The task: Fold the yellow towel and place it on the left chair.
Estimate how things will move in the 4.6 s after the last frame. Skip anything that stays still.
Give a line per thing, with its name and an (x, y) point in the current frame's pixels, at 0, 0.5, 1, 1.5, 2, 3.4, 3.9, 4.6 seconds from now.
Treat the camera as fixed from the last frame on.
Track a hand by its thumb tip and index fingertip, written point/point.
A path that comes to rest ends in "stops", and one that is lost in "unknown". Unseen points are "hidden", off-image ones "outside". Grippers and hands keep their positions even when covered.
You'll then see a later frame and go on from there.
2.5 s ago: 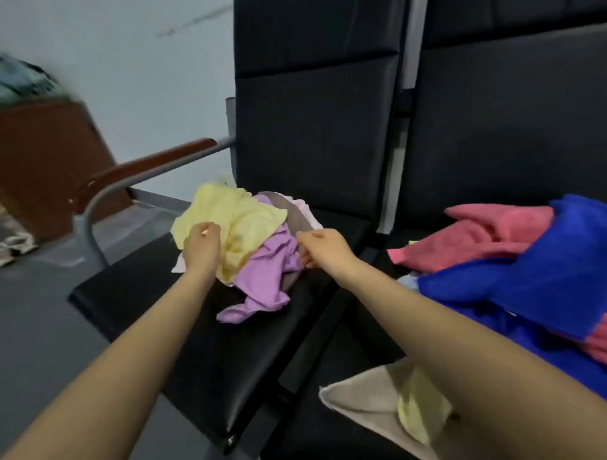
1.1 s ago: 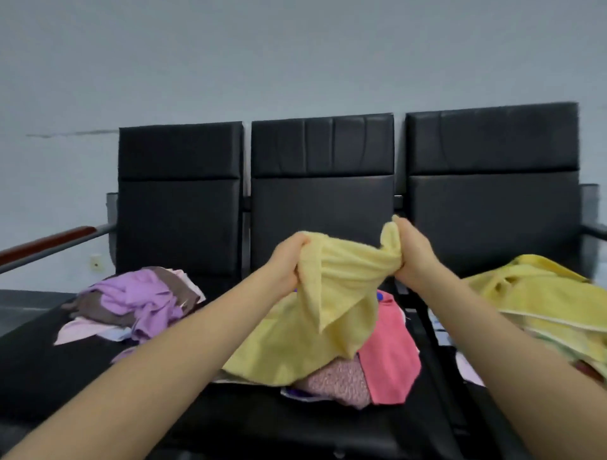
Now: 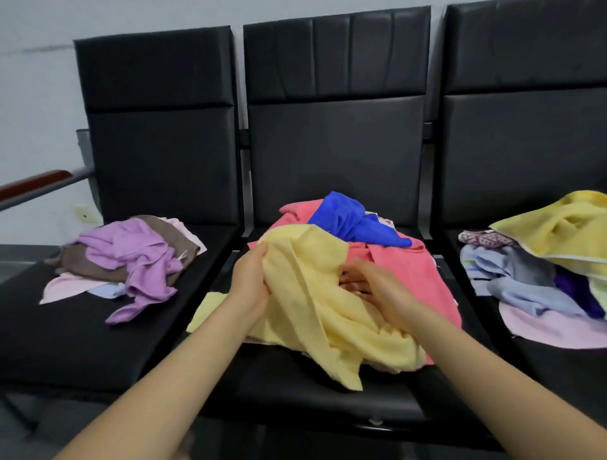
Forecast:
pale yellow towel: (318, 304) (309, 326) (311, 336) (334, 305) (341, 333) (344, 294) (340, 291) (334, 266)
left hand: (269, 245)/(279, 244) (273, 269)/(272, 282) (262, 268)/(265, 274) (252, 260)/(248, 269) (270, 280)/(267, 298) (343, 313)/(335, 323) (332, 376)/(327, 367) (295, 260)/(294, 279)
right hand: (348, 264)/(335, 273) (316, 290)/(313, 286) (319, 298)/(314, 291) (451, 204)/(430, 213) (388, 273)/(406, 266) (360, 321)/(366, 337) (373, 331)/(382, 346) (348, 312)/(344, 303)

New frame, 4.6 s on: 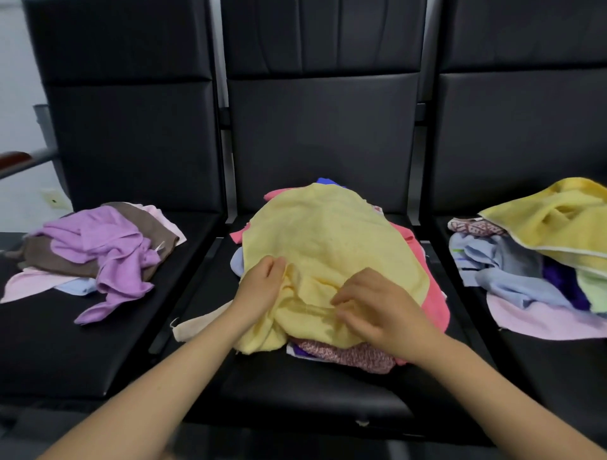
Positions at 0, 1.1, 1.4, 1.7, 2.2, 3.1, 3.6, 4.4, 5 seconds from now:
pale yellow towel: (322, 261) (328, 272) (326, 274) (332, 272) (329, 275) (331, 280) (337, 331) (334, 314) (331, 315)
left hand: (281, 254)/(280, 272) (278, 244)/(289, 260) (257, 245)/(258, 267) (265, 250)/(269, 248) (255, 261)/(259, 283) (254, 257)/(265, 259) (220, 276)/(230, 289) (264, 266)/(268, 265) (254, 257)/(265, 255)
right hand: (337, 312)/(333, 301) (357, 272)/(376, 291) (398, 255)/(400, 266) (411, 253)/(420, 269) (400, 268)/(412, 284) (410, 253)/(407, 258) (439, 265)/(429, 272) (393, 246)/(390, 253) (401, 262)/(403, 275)

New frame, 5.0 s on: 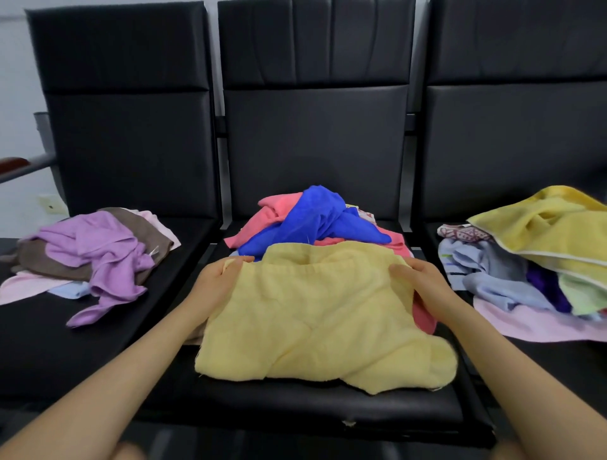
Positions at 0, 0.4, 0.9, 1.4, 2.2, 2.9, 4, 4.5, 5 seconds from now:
pale yellow towel: (321, 318) (321, 316) (325, 237) (326, 173) (327, 289) (327, 292) (321, 271) (323, 279) (326, 316)
left hand: (246, 260)/(256, 259) (253, 256)/(256, 264) (176, 136)/(186, 126) outside (240, 189)/(241, 196) (313, 339)/(317, 342) (317, 313)/(304, 302) (238, 309)/(237, 309) (225, 311)/(232, 322)
right hand: (389, 266)/(391, 279) (378, 250)/(378, 251) (446, 111)/(445, 128) outside (415, 196)/(413, 196) (355, 351)/(359, 356) (390, 309)/(397, 322) (417, 331)/(421, 334) (425, 335)/(425, 347)

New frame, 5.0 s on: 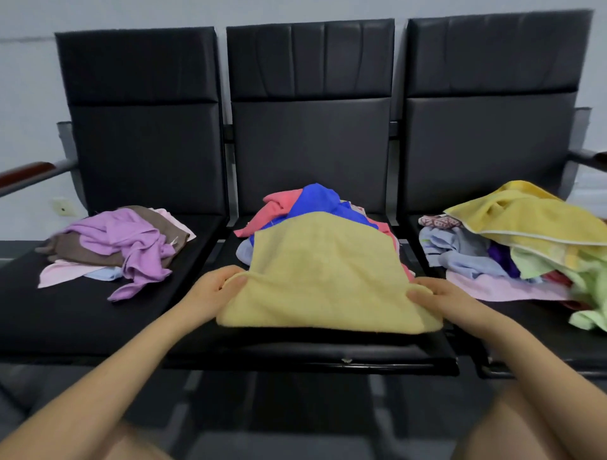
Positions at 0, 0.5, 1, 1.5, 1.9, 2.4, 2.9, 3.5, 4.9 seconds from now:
pale yellow towel: (327, 278) (332, 287) (323, 267) (325, 276) (326, 272) (328, 268) (324, 270) (313, 276) (279, 264)
left hand: (250, 275)/(254, 285) (248, 258)/(252, 264) (243, 224)/(246, 224) (254, 247)/(255, 254) (258, 252)/(260, 264) (262, 249)/(263, 257) (260, 265)/(263, 269) (293, 246)/(288, 257) (245, 247)/(254, 256)
right hand: (403, 291)/(404, 301) (409, 256)/(405, 255) (397, 222)/(393, 226) (388, 248)/(396, 264) (389, 240)/(394, 231) (393, 246)/(393, 246) (381, 219)/(372, 225) (341, 248)/(344, 236) (275, 242)/(274, 236)

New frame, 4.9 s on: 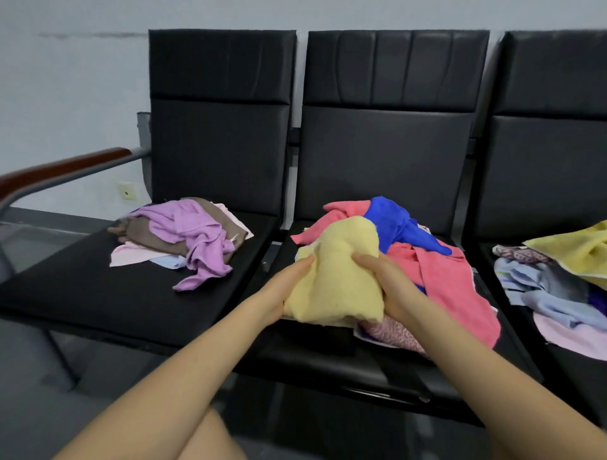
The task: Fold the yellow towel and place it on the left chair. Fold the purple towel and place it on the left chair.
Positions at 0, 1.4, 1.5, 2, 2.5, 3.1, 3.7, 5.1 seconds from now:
pale yellow towel: (337, 275) (101, 289) (99, 287) (116, 273) stops
light purple towel: (192, 234) (185, 234) (182, 234) (208, 169) (400, 278) (418, 316) (424, 304) (430, 276)
left hand: (317, 255)/(323, 266) (143, 260)/(139, 255) (141, 258)/(138, 254) (143, 171)/(162, 179) (316, 203)/(329, 212) (399, 265)/(380, 278) (375, 235)/(389, 227) (346, 210)/(347, 210)
right hand: (352, 254)/(350, 248) (191, 232)/(205, 239) (195, 234)/(203, 242) (238, 110)/(229, 105) (399, 160)/(391, 162) (452, 257)/(446, 258) (455, 283)/(457, 279) (507, 207)/(499, 201)

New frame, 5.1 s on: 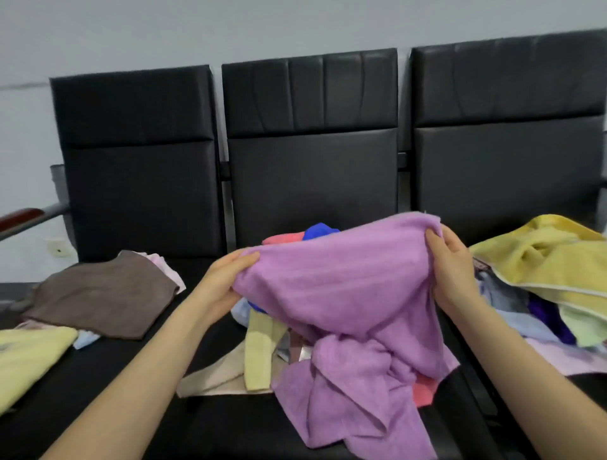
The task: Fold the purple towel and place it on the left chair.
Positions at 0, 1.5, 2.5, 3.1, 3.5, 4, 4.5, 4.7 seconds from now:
light purple towel: (356, 322) (348, 326) (334, 322) (336, 313) (336, 313) (336, 311) (334, 317) (332, 316)
left hand: (262, 258)/(266, 255) (344, 361)/(341, 371) (307, 320)/(304, 316) (298, 320)/(302, 327) (314, 344)/(309, 341) (315, 362)/(312, 346) (295, 325)/(298, 329) (281, 314)/(289, 317)
right hand: (426, 232)/(416, 228) (403, 330)/(410, 340) (341, 368)/(352, 358) (342, 351)/(339, 343) (377, 351)/(369, 342) (363, 351)/(362, 346) (369, 347)/(374, 344) (400, 325)/(408, 340)

